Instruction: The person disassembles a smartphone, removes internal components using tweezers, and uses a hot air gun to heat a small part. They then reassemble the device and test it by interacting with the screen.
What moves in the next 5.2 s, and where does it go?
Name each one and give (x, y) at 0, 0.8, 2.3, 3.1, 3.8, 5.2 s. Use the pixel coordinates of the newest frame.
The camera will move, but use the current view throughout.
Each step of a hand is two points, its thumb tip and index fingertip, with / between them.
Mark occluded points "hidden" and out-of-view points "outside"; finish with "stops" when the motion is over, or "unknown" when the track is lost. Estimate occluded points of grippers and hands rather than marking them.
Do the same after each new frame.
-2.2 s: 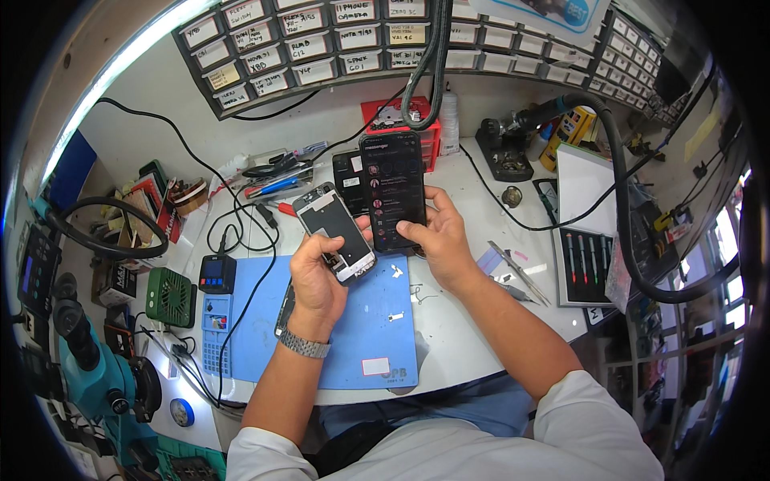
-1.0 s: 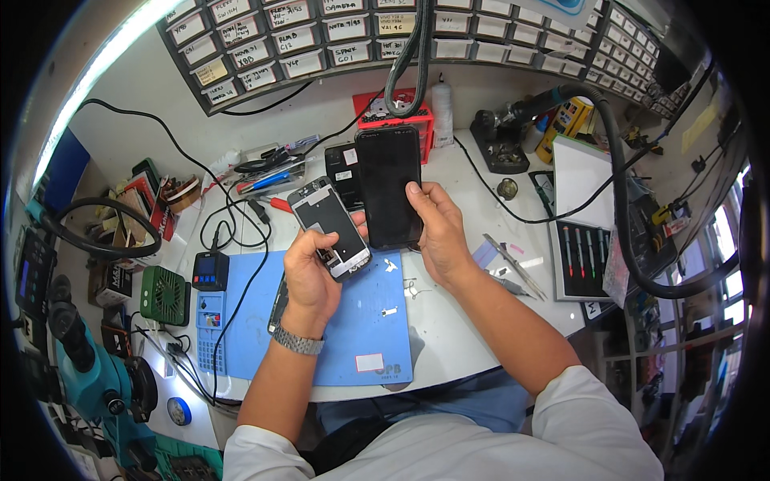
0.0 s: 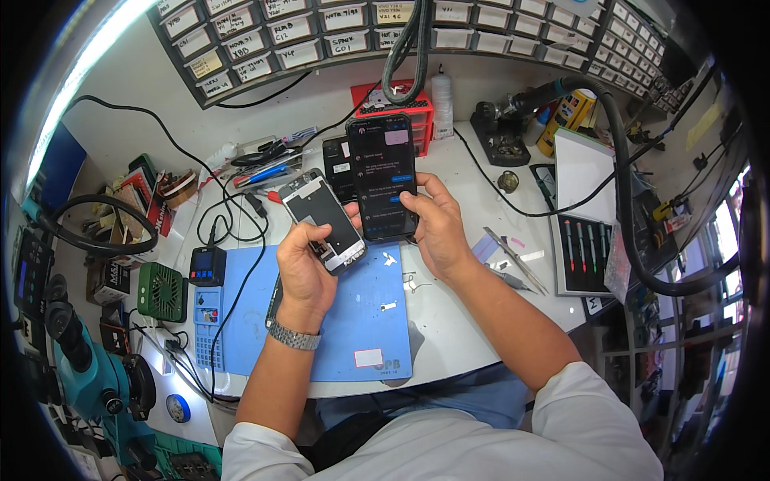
black smartphone: (384, 178) (382, 179) (378, 186) (372, 183) (369, 186) (375, 186)
left hand: (322, 229)/(333, 198) (322, 228)/(334, 198) (347, 236)/(336, 207) (358, 226)/(338, 207) stops
right hand: (404, 194)/(397, 181) (402, 206)/(396, 179) (392, 231)/(392, 187) (391, 217)/(388, 185) (385, 232)/(387, 189) (397, 192)/(389, 190)

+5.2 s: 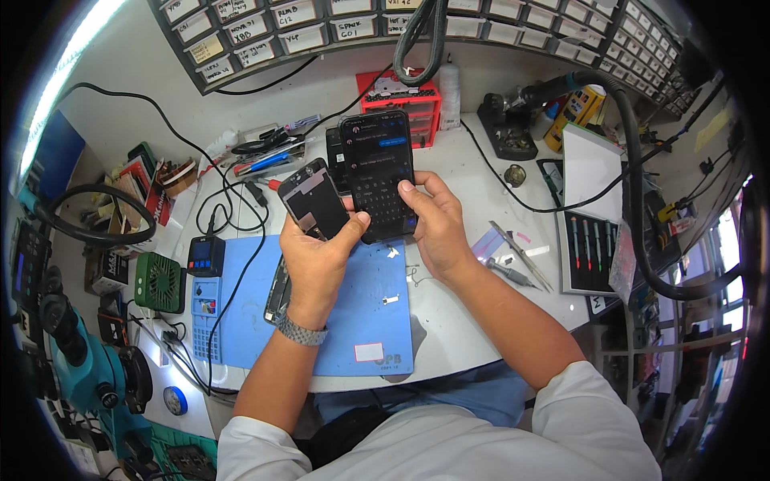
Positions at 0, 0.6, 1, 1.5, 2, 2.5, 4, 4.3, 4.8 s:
right hand: (403, 182)/(394, 180) (389, 221)/(393, 177) (394, 226)/(393, 174) (400, 204)/(392, 173) (387, 214)/(392, 174) (398, 216)/(390, 178) (396, 208)/(391, 177) (400, 204)/(391, 176) (380, 207)/(393, 180)

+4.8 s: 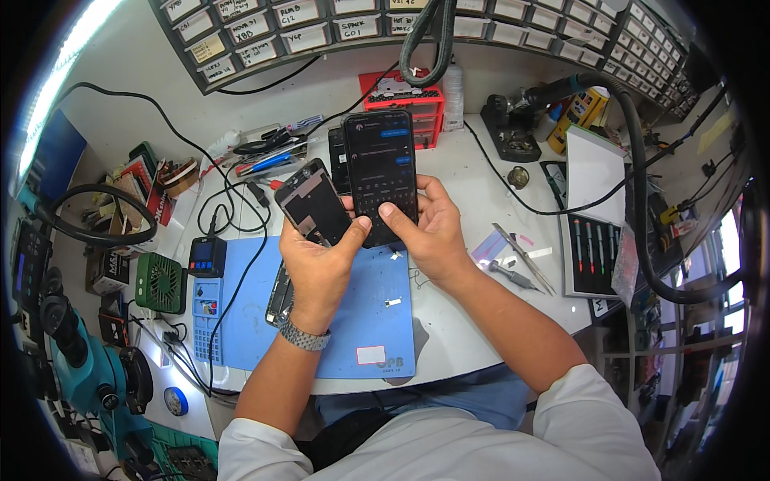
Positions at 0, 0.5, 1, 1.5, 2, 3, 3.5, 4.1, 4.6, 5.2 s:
black smartphone: (381, 177) (379, 176) (376, 175) (377, 175) (380, 175) (386, 180) (392, 181) (398, 182) (394, 184) (373, 177)
detached phone display assembly: (315, 208) (314, 208) (311, 206) (313, 206) (315, 206) (322, 207) (328, 209) (333, 212) (330, 210) (309, 204)
left hand: (363, 220)/(340, 198) (362, 221)/(339, 198) (350, 224)/(336, 198) (351, 228)/(335, 197) (347, 231)/(336, 198) (353, 230)/(342, 198) (358, 235)/(349, 198) (362, 239)/(352, 200) (361, 236)/(347, 194) (340, 224)/(325, 194)
right hand: (383, 209)/(396, 181) (385, 207)/(395, 181) (410, 220)/(395, 181) (398, 220)/(394, 178) (371, 236)/(391, 178) (384, 212)/(397, 183) (382, 209)/(401, 185) (385, 201)/(405, 185) (423, 170)/(406, 191) (407, 218)/(393, 185)

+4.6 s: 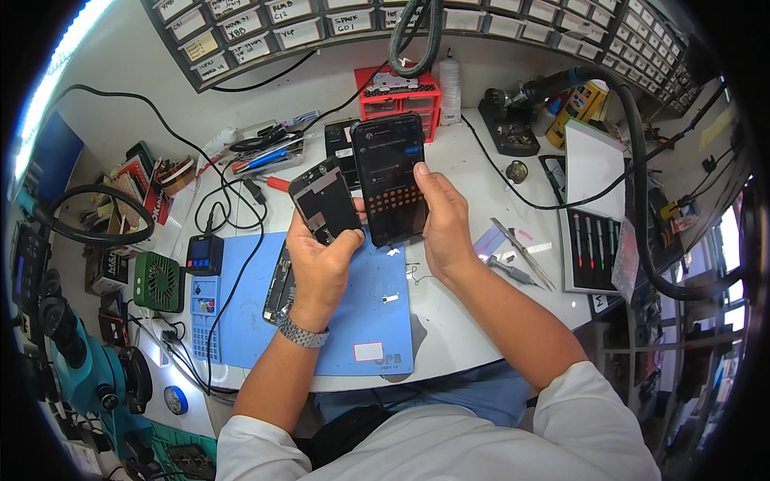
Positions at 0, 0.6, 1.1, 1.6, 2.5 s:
black smartphone: (391, 179) (370, 172) (391, 179) (388, 176) (368, 173)
detached phone display assembly: (326, 206) (305, 200) (325, 207) (322, 204) (306, 203)
left hand: (357, 232)/(343, 190) (336, 220)/(321, 190) (359, 229)/(339, 190) (358, 228)/(339, 190) (345, 223)/(323, 192)
right hand: (420, 165)/(404, 186) (404, 213)/(390, 180) (409, 167)/(399, 185) (416, 169)/(400, 181) (401, 224)/(387, 176)

